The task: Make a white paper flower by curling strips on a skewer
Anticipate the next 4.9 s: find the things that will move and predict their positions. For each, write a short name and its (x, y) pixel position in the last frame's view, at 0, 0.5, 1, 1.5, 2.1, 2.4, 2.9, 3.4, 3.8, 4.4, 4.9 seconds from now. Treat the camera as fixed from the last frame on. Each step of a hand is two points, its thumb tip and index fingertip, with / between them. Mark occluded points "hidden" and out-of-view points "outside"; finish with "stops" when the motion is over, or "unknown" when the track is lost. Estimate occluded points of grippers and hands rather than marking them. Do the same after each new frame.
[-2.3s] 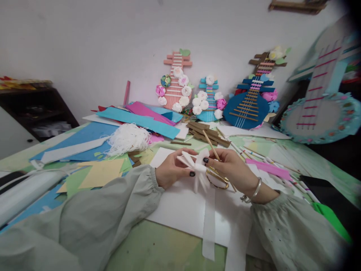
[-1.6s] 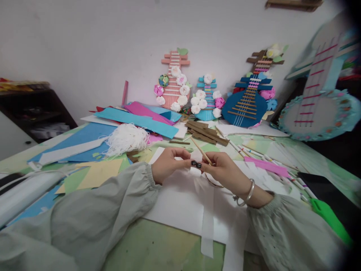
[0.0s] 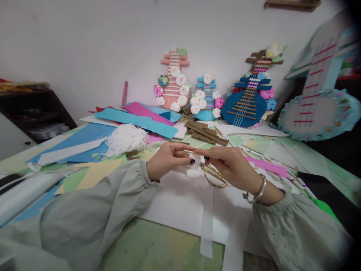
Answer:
left hand: (195, 162)/(197, 151) (194, 162)/(199, 153) (197, 154)/(199, 157) (198, 156)/(198, 157) (198, 159)/(203, 157) (201, 160)/(204, 156) (202, 161)/(205, 152) (201, 158)/(204, 154) (202, 159)/(204, 156) (199, 155)/(203, 156) (201, 158)/(204, 155)
right hand: (211, 158)/(193, 151) (210, 157)/(193, 151) (208, 158)/(193, 154) (206, 158)/(199, 157) (204, 156)/(206, 160) (203, 156)/(207, 160) (204, 155)/(208, 160) (205, 155)/(207, 161) (204, 156)/(209, 162) (204, 155)/(207, 160) (205, 157)/(209, 164)

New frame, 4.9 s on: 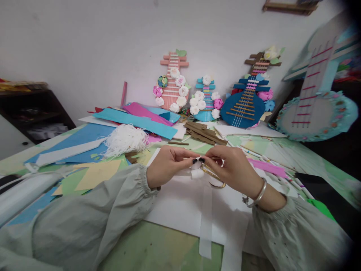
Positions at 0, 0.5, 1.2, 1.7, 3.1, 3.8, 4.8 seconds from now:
white paper flower: (196, 170) (196, 171) (198, 170) (199, 169) (198, 167) (197, 162) (194, 164)
left hand: (200, 160)/(203, 156) (201, 165)/(200, 156) (202, 165)/(200, 158) (199, 163)/(200, 157) (200, 164)/(202, 160) (197, 168)/(198, 148) (196, 166)/(196, 149)

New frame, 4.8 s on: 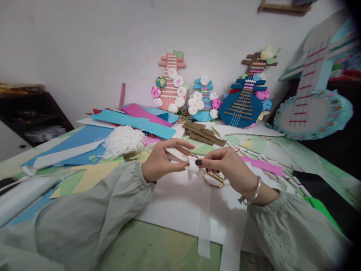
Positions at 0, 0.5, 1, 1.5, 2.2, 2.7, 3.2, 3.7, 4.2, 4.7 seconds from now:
white paper flower: (191, 164) (190, 163) (190, 166) (189, 169) (190, 173) stops
left hand: (193, 166)/(193, 149) (189, 166)/(189, 150) (189, 166)/(187, 155) (189, 167)/(186, 157) (187, 168)/(190, 164) (187, 172)/(190, 169) (189, 172)/(190, 167) (189, 173)/(189, 167) (189, 169)/(186, 165) (189, 169)/(182, 164)
right hand: (197, 163)/(202, 170) (195, 165)/(204, 172) (193, 165)/(205, 172) (193, 166)/(204, 173) (191, 169)/(202, 175) (195, 172)/(200, 178) (196, 172)/(197, 178) stops

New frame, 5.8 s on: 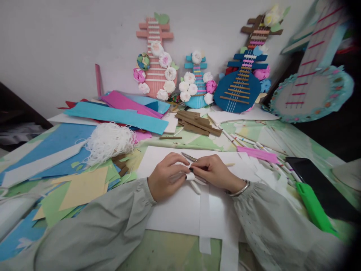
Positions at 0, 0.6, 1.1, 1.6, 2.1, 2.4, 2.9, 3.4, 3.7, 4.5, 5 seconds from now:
white paper flower: (190, 176) (187, 177) (187, 175) (186, 174) (185, 176) (185, 177) (184, 180) (182, 182) (184, 178) (183, 181) (182, 183)
wooden skewer: (210, 167) (210, 167) (212, 168) (213, 167) (212, 168) (213, 169) (216, 167) (218, 169) (218, 168) (219, 171) (221, 171)
left hand: (184, 174)/(192, 174) (183, 172)/(189, 178) (185, 175)/(190, 173) (185, 169)/(188, 166) (184, 170)/(187, 166) (183, 168)/(190, 168) (185, 170)/(187, 172) (183, 170)/(186, 174) (187, 168)/(186, 170) (183, 167)/(184, 174) (181, 171)/(185, 177)
right hand: (192, 168)/(196, 177) (192, 167)/(200, 178) (192, 167)/(195, 176) (192, 167)/(190, 172) (191, 169)/(191, 175) (192, 168)/(193, 176) (190, 171)/(196, 176) (189, 174)/(196, 178) (191, 170)/(198, 175) (189, 171)/(197, 177) (188, 174)/(196, 180)

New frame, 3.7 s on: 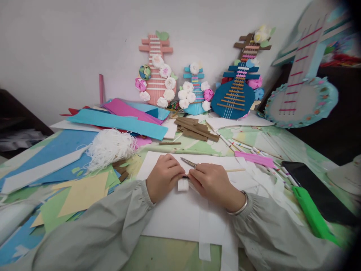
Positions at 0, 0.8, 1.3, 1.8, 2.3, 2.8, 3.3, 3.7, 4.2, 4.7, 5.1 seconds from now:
white paper flower: (183, 183) (182, 186) (181, 188) (183, 184) (182, 185) (182, 187) (181, 188) (181, 189) (182, 179) (183, 170) (182, 170)
wooden skewer: (215, 172) (217, 175) (219, 175) (216, 173) (217, 175) (217, 175) (217, 177) (218, 178) (218, 172) (206, 167) (210, 169)
left hand: (186, 172)/(185, 174) (182, 172)/(183, 178) (180, 176)/(184, 181) (179, 171)/(179, 178) (182, 172)/(179, 181) (183, 173)/(181, 181) (175, 177)/(179, 184) (170, 183)/(179, 184) (180, 170)/(181, 171) (181, 177)/(183, 150) (179, 169)/(181, 158)
right hand: (190, 175)/(197, 180) (188, 176)/(196, 181) (187, 178)/(195, 184) (188, 175)/(195, 179) (190, 174)/(196, 176) (190, 176)/(199, 184) (187, 179)/(197, 186) (186, 183)/(196, 186) (190, 172)/(198, 177) (193, 164)/(199, 178) (191, 165)/(191, 177)

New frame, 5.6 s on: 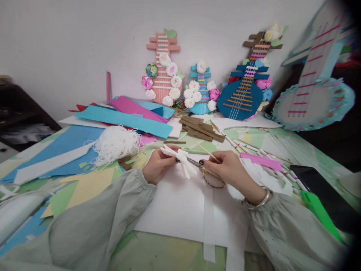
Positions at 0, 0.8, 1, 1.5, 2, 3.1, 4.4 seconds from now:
white paper flower: (182, 158) (192, 167) (192, 173) (193, 177) (190, 178) (191, 179) (193, 177)
wooden skewer: (220, 162) (214, 164) (214, 169) (211, 165) (217, 164) (219, 165) (217, 163)
left hand: (181, 159)/(179, 150) (192, 172)/(189, 161) (191, 171)/(193, 166) (195, 172)/(194, 165) (192, 164)/(192, 165) (193, 168)/(194, 167) (192, 173)/(195, 168)
right hand: (203, 163)/(213, 170) (202, 167)/(199, 163) (199, 167)/(200, 171) (197, 167)/(194, 165) (203, 168)/(196, 168) (202, 169)/(196, 168) (196, 169)/(202, 170)

